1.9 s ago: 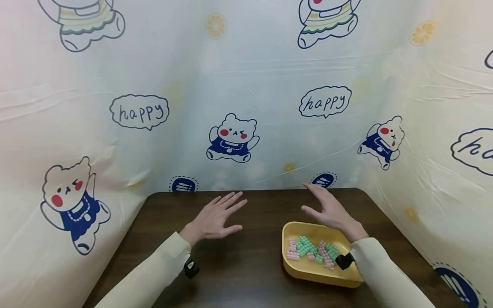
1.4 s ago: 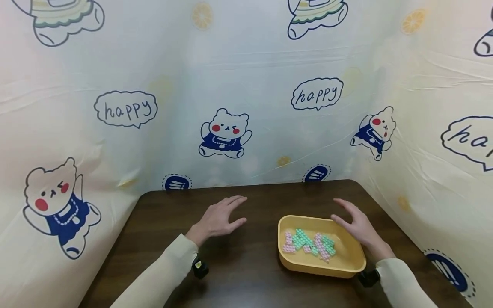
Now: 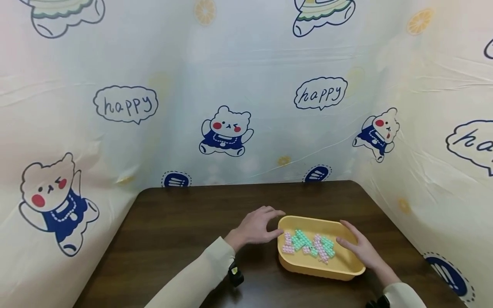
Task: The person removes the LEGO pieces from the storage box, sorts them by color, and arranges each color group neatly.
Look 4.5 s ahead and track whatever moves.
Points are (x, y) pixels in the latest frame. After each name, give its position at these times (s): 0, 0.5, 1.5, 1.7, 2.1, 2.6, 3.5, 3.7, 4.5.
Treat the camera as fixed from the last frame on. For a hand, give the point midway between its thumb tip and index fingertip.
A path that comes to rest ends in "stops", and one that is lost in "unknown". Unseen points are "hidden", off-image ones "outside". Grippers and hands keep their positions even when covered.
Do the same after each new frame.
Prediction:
green rectangular LEGO brick: (297, 242) (297, 242) (302, 243) (303, 244) (303, 244) (301, 242) (249, 209) (237, 215) (228, 226)
left hand: (277, 223) (283, 234) (289, 248) (289, 248) (289, 247) (291, 243) (242, 211) (230, 216) (220, 226)

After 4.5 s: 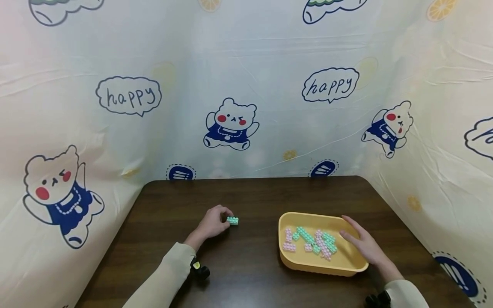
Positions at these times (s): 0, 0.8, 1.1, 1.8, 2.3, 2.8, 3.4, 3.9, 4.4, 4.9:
left hand: (224, 221) (224, 224) (224, 224) (238, 210) (281, 217) (305, 228) (302, 237) (301, 237) (301, 236) (303, 233)

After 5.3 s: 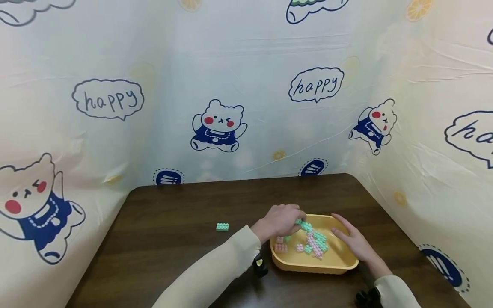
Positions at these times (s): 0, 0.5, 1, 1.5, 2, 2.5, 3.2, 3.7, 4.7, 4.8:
long green LEGO piece with pegs: (304, 225) (291, 211) (265, 206) (247, 215) (243, 224) stops
left hand: (297, 227) (284, 213) (260, 208) (243, 217) (237, 224) (237, 227) (237, 229) (249, 221) (289, 233) (290, 233)

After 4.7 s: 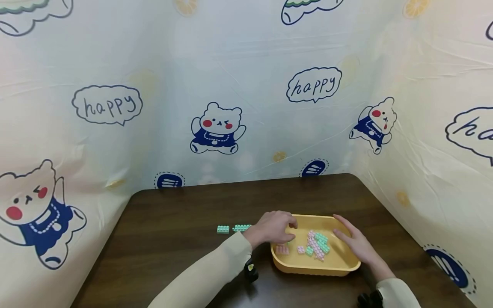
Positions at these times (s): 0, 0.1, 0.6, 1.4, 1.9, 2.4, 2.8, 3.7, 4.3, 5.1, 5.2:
small green square LEGO brick: hidden hidden hidden (290, 239) (293, 235) (289, 222) (266, 213) (227, 232) (217, 239) stops
left hand: (289, 234) (290, 235) (285, 239) (282, 241) (287, 240) (283, 225) (261, 216) (223, 234) (212, 240) stops

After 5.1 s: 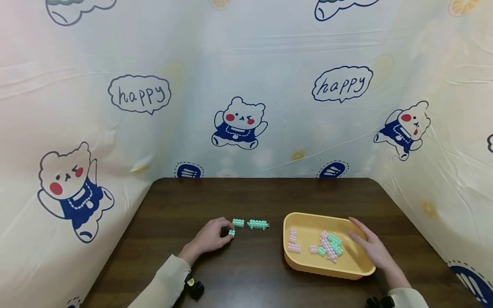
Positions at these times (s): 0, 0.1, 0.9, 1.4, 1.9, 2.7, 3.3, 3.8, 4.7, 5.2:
left hand: (227, 235) (227, 235) (227, 236) (229, 230) (272, 224) (316, 244) (317, 250) (316, 252) (316, 253) (315, 246)

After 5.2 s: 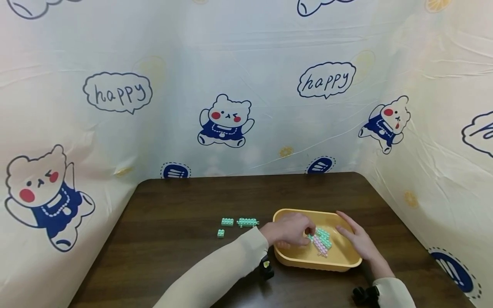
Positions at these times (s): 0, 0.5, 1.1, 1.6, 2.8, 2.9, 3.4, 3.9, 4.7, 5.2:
small green square LEGO brick: (310, 237) (289, 224) (242, 224) (228, 235) stops
left hand: (304, 242) (283, 226) (239, 226) (222, 236) (224, 236) (224, 236) (224, 237) (227, 230) (286, 219) (304, 226)

